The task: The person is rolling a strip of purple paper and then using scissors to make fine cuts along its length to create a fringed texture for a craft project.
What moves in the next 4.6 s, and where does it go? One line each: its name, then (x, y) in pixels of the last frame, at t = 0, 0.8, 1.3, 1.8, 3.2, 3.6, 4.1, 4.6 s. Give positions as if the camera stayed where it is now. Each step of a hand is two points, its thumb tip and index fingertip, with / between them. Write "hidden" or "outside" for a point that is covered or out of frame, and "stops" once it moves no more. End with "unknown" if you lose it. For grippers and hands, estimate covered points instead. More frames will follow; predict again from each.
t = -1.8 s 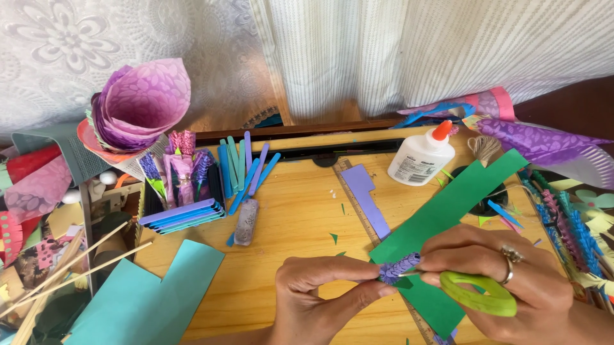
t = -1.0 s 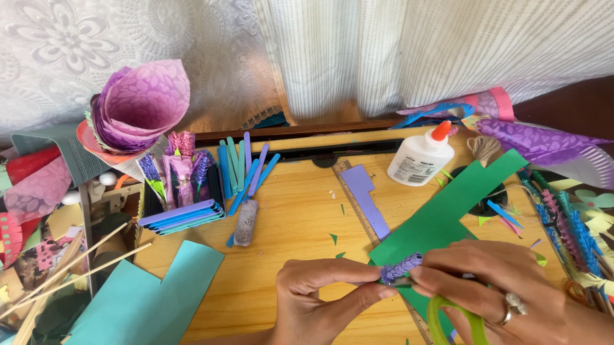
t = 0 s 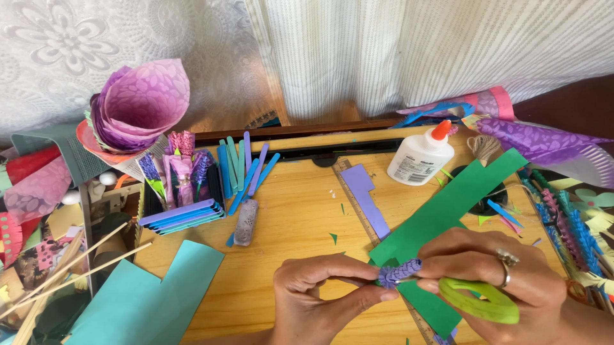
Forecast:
purple paper flower with green leaf: (398, 273) (400, 279) (402, 282) (403, 277) (388, 260) (393, 265) (397, 269) (399, 272)
scissors with lime-green handles: (460, 293) (460, 297) (475, 298) (470, 295) (475, 300) (468, 301) (461, 302) (466, 302)
left hand: (395, 296)/(378, 275) (397, 302)/(378, 283) (401, 306)/(378, 287) (399, 305)/(381, 283) (367, 280)/(393, 280) (373, 285)/(407, 297) (377, 287)/(409, 286) (378, 290)/(404, 289)
right hand: (422, 285)/(424, 271) (437, 322)/(419, 280) (426, 310)/(435, 295) (423, 300)/(416, 290) (439, 284)/(435, 258) (432, 282)/(432, 264) (431, 287)/(428, 270) (429, 282)/(436, 273)

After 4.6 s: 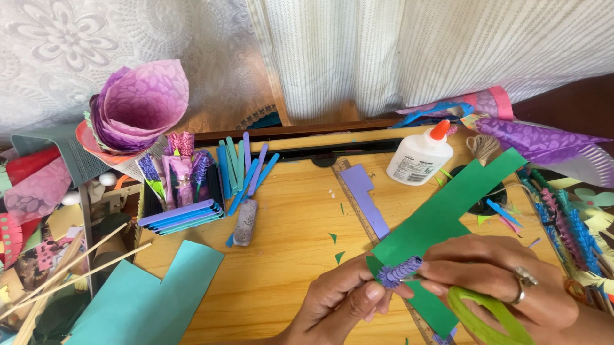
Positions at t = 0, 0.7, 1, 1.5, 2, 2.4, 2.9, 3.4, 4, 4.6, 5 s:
purple paper flower with green leaf: (397, 272) (397, 272) (396, 270) (399, 274) (404, 276) (408, 282) (409, 284) (397, 268) (402, 271) (404, 271) (396, 262)
scissors with lime-green handles: (464, 301) (452, 309) (464, 307) (463, 301) (458, 307) (459, 313) (488, 291) (479, 289) (470, 290) (452, 312) (469, 301)
left hand: (376, 290)/(403, 289) (378, 288)/(389, 299) (377, 287)/(408, 286) (380, 289)/(405, 280) (380, 291)/(398, 279) (382, 295)/(401, 288) (387, 302)/(407, 298) (371, 293)/(393, 276) (382, 295)/(397, 273) (382, 298)/(391, 275) (382, 292)/(396, 268)
right hand: (427, 282)/(434, 272) (438, 294)/(423, 274) (436, 292)/(431, 269) (434, 285)/(434, 268) (442, 299)/(429, 274) (445, 301)/(433, 281) (428, 297)/(422, 293) (431, 278)/(434, 263) (419, 283)/(428, 269) (446, 312)/(422, 275) (423, 276)/(431, 264)

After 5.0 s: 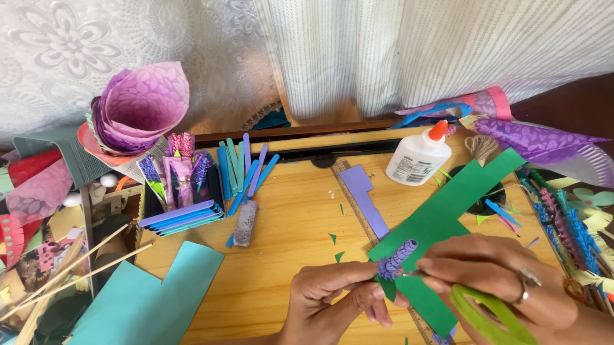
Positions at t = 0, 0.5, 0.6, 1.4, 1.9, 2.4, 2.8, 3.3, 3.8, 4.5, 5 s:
purple paper flower with green leaf: (394, 262) (394, 266) (395, 266) (391, 259) (393, 264) (399, 269) (405, 277) (388, 241) (389, 251) (394, 260) (399, 266)
scissors with lime-green handles: (466, 300) (463, 289) (463, 291) (456, 300) (460, 292) (454, 301) (461, 292) (465, 306) (477, 295) (464, 294) (465, 297)
left hand: (381, 292)/(394, 268) (385, 294)/(391, 271) (387, 294)/(395, 275) (382, 290)/(384, 263) (387, 293)/(385, 268) (392, 296)/(391, 269) (398, 312)/(391, 287) (381, 286)/(384, 264) (370, 274)/(375, 277) (370, 279)/(385, 269) (373, 282)/(385, 279)
right hand: (421, 276)/(428, 263) (417, 277)/(422, 264) (418, 279)/(425, 264) (429, 285)/(426, 264) (418, 274)/(425, 265) (417, 278)/(424, 268) (437, 334)/(418, 287) (431, 289)/(439, 260) (440, 277)/(445, 249) (424, 268)/(431, 258) (421, 277)/(430, 264)

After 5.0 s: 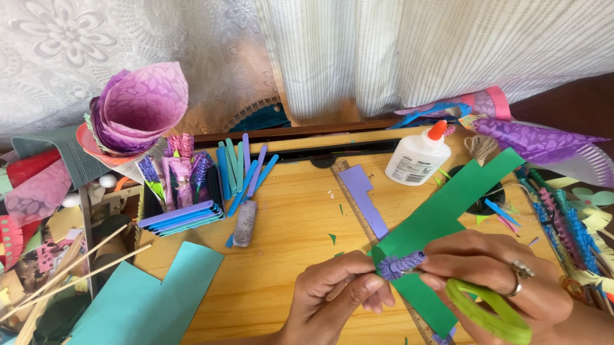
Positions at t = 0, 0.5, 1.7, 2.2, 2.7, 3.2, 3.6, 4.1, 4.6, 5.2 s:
purple paper flower with green leaf: (399, 265) (403, 265) (396, 260) (397, 262) (396, 256) (397, 260) (401, 261) (403, 262) (401, 252) (347, 185)
scissors with lime-green handles: (465, 296) (452, 305) (469, 279) (470, 278) (466, 298) (472, 288) (467, 289) (453, 301) (458, 283) (452, 230)
left hand: (373, 281)/(385, 278) (377, 287)/(388, 282) (383, 282)/(397, 290) (384, 283)/(396, 288) (379, 279)/(391, 287) (384, 283)/(398, 280) (387, 287)/(398, 268) (389, 290)/(401, 290) (382, 282)/(400, 281) (343, 213)/(351, 209)
right hand: (421, 276)/(431, 263) (436, 289)/(426, 266) (425, 268)/(431, 259) (425, 271)/(430, 259) (417, 281)/(426, 266) (430, 268)/(432, 259) (422, 273)/(428, 261) (433, 286)/(429, 263) (413, 282)/(418, 278) (425, 206)/(436, 201)

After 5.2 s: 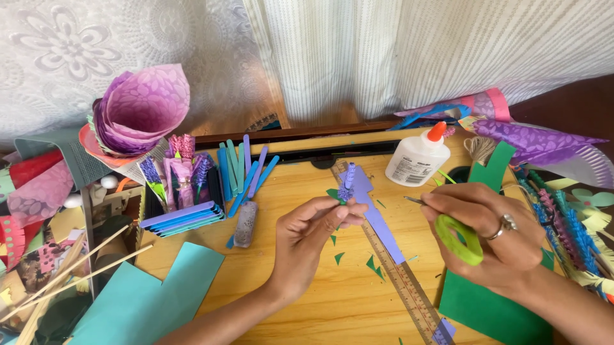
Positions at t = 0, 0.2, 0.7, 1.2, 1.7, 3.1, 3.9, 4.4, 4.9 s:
purple paper flower with green leaf: (346, 186) (353, 195) (389, 232) (408, 259) (409, 260) (404, 251) (403, 253) (406, 255) (409, 260)
scissors with lime-green handles: (451, 230) (446, 238) (509, 244) (500, 238) (498, 242) (498, 230) (491, 245) (496, 240) (500, 239)
left hand: (343, 214)/(351, 210) (353, 219)/(358, 216) (378, 259)/(384, 254) (392, 284)/(400, 273) (391, 286)/(400, 278) (390, 282)/(392, 275) (388, 279)/(390, 271) (388, 282)/(389, 274) (391, 286)/(395, 276)
right hand: (424, 206)/(435, 202) (417, 216)/(427, 213) (424, 238)/(413, 222) (423, 256)/(412, 251) (421, 258)/(411, 254) (427, 253)/(408, 238) (411, 254)/(405, 247) (418, 258)/(405, 244) (423, 256)/(412, 254)

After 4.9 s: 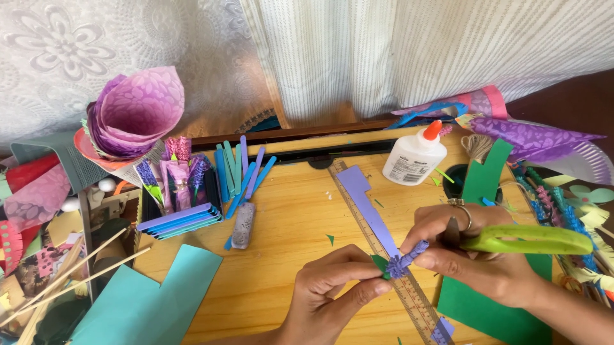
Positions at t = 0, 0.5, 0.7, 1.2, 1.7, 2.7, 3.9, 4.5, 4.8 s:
purple paper flower with green leaf: (404, 261) (406, 264) (387, 259) (385, 254) (391, 263) stops
scissors with lime-green handles: (494, 239) (501, 242) (491, 232) (468, 298) (455, 288) (442, 300) (443, 304) (449, 300) (441, 300)
left hand: (387, 287)/(390, 277) (389, 291)/(393, 280) (377, 279)/(379, 267) (378, 278)/(377, 261) (379, 278)/(380, 266) (380, 282)/(375, 266) stops
right hand: (418, 257)/(407, 254) (431, 259)/(416, 246) (471, 243)/(439, 209) (427, 284)/(436, 278) (420, 281)/(430, 272) (417, 283)/(422, 274) (416, 286)/(423, 277) (430, 288)/(431, 271) (415, 282)/(426, 272)

